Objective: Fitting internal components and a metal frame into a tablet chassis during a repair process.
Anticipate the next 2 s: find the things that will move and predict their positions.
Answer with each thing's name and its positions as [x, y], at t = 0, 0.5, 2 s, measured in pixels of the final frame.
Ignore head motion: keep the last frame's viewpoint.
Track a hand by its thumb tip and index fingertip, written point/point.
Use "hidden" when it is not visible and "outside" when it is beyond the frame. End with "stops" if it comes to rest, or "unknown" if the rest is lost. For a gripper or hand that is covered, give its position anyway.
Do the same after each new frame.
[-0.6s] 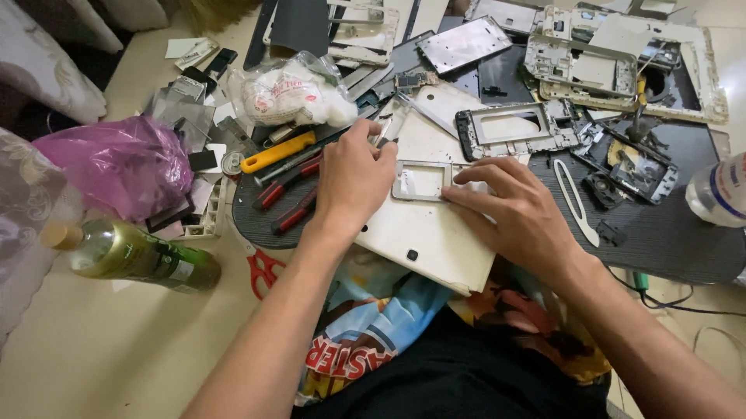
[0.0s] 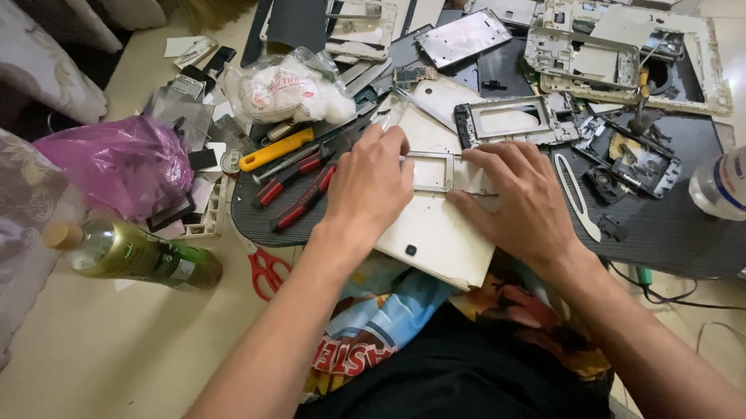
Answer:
silver metal phone frame: [450, 173] [452, 174] [502, 156]
left hand: [402, 164]/[403, 154] [385, 165]/[393, 147] [422, 158]/[421, 150]
right hand: [456, 193]/[462, 152] [452, 201]/[463, 157] [532, 166]/[537, 128]

